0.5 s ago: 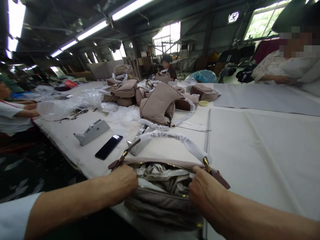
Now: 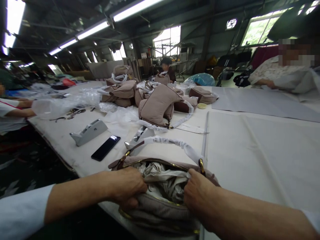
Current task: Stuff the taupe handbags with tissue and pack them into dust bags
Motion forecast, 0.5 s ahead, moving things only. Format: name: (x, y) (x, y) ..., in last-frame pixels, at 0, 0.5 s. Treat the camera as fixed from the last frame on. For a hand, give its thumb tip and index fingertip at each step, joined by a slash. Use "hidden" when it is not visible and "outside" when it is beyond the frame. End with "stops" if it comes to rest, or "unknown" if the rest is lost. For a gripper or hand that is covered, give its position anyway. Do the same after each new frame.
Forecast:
left hand: (133, 207)/(136, 198) (142, 194)/(146, 184)

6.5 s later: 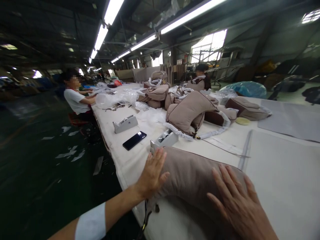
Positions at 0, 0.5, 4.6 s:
taupe handbag: (195, 183) (194, 178) outside
left hand: (165, 171)/(164, 153) (187, 169)/(182, 148) (236, 212)/(243, 207)
right hand: (220, 196)/(218, 175) (203, 173)/(206, 158) outside

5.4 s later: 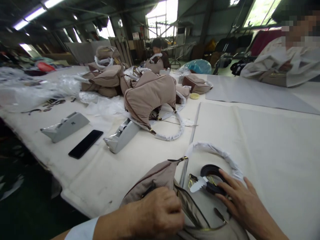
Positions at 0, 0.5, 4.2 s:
taupe handbag: (170, 210) (140, 198) (121, 196)
coiled dark strap: (213, 179) (154, 157) (154, 158)
cream tissue paper sheet: (260, 157) (260, 157) (192, 156)
left hand: (180, 221)/(175, 219) (130, 181)/(132, 182) (224, 228)/(222, 205)
right hand: (217, 192)/(215, 185) (162, 158)/(162, 155) (221, 168)/(207, 164)

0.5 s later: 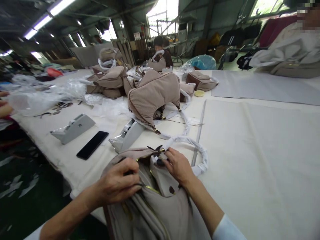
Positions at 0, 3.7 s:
taupe handbag: (147, 203) (128, 201)
cream tissue paper sheet: (260, 163) (209, 165)
left hand: (137, 184)/(139, 186) outside/(239, 213)
right hand: (169, 160)/(168, 156) (234, 171)/(218, 166)

